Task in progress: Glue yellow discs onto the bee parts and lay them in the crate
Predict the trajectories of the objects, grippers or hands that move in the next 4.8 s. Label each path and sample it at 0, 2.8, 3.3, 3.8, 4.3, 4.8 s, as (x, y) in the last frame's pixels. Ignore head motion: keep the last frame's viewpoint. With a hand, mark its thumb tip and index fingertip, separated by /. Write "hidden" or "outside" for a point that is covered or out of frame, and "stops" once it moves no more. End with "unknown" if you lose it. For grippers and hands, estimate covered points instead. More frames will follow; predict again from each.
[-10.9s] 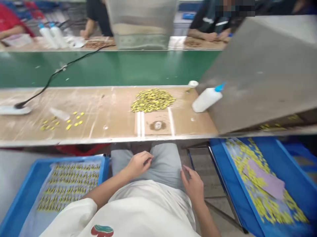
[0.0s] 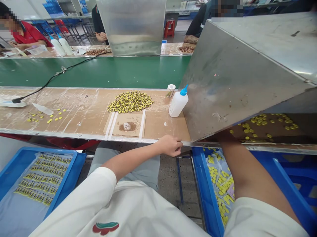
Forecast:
handful of yellow discs: hidden hidden (124, 136) (93, 141) (87, 141) (98, 143)

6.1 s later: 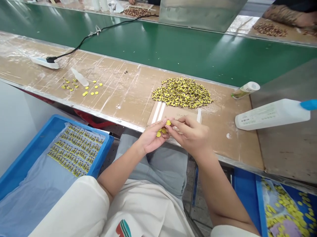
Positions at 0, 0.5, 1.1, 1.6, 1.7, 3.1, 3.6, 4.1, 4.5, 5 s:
handful of yellow discs: (161, 132) (149, 117) (153, 121) stops
yellow disc: (168, 122) (155, 109) (161, 111) (159, 112) (158, 111) (159, 111) stops
yellow and brown bee part: hidden hidden hidden hidden hidden hidden (186, 108) (189, 121) (183, 125) (182, 125)
left hand: (167, 121)/(171, 119) (155, 108)/(158, 106) (158, 111)/(161, 109) (156, 112)/(159, 107) (155, 110)/(158, 107) (159, 113)/(159, 108) stops
right hand: (170, 128)/(170, 122) (179, 111)/(179, 107) (162, 114)/(159, 111) (166, 115)/(162, 110) (170, 113)/(168, 107) (188, 110)/(185, 111) (187, 112)/(186, 108) (192, 122)/(193, 118) (186, 125)/(186, 123) (185, 126)/(185, 123)

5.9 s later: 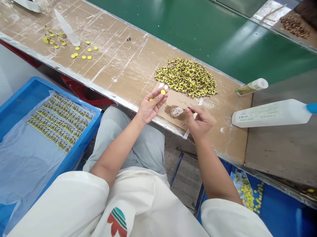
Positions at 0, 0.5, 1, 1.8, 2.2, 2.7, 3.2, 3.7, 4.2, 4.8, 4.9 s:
handful of yellow discs: (151, 100) (159, 118) (160, 116) (160, 116) (160, 116) (158, 117) (155, 117) (143, 114) (126, 110) stops
yellow disc: (163, 92) (170, 104) (177, 110) (176, 110) (177, 110) (174, 110) (171, 109) (157, 104) (138, 98) (132, 94) (134, 89)
yellow and brown bee part: (184, 111) (194, 108) (183, 109) (181, 110) (179, 111) (176, 110) (173, 109) (159, 104) (140, 99) (134, 93) (136, 88)
left hand: (161, 96)/(161, 86) (168, 105)/(170, 100) (177, 111)/(180, 107) (176, 111)/(178, 106) (176, 112)/(177, 107) (176, 112)/(176, 107) (174, 112)/(172, 107) (159, 107)/(157, 106) (140, 102)/(139, 101) (127, 98)/(131, 96) (119, 96)/(129, 96)
right hand: (187, 111)/(188, 107) (198, 108)/(202, 105) (188, 110)/(193, 106) (185, 111)/(189, 107) (184, 113)/(188, 109) (180, 112)/(182, 109) (177, 108)/(180, 106) (162, 103)/(164, 102) (142, 97)/(145, 96) (135, 90)/(139, 88) (138, 85)/(142, 84)

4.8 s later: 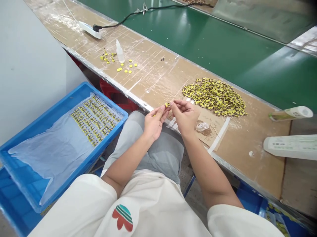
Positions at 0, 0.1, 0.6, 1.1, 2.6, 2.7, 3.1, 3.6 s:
handful of yellow discs: (157, 118) (157, 118) (152, 117) (153, 117) (170, 130) (170, 130) (170, 130) (178, 123)
yellow disc: (167, 105) (169, 101) (170, 94) (170, 89) stops
yellow and brown bee part: (168, 104) (171, 100) (171, 92) (171, 87) stops
yellow disc: hidden hidden hidden hidden (181, 122) (180, 122) (182, 120) (190, 113)
left hand: (162, 107)/(166, 106) (155, 105)/(164, 106) (148, 106)/(159, 104) (149, 106)/(159, 104) (178, 123)/(182, 119) (177, 122)/(181, 118) (181, 123)/(183, 117) (188, 115)/(191, 109)
right hand: (172, 102)/(174, 101) (174, 98)/(176, 97) (170, 89)/(172, 86) (169, 101)/(170, 96) (217, 119)/(220, 115) (224, 115)/(227, 113) (219, 114)/(224, 111) (224, 118)/(224, 117)

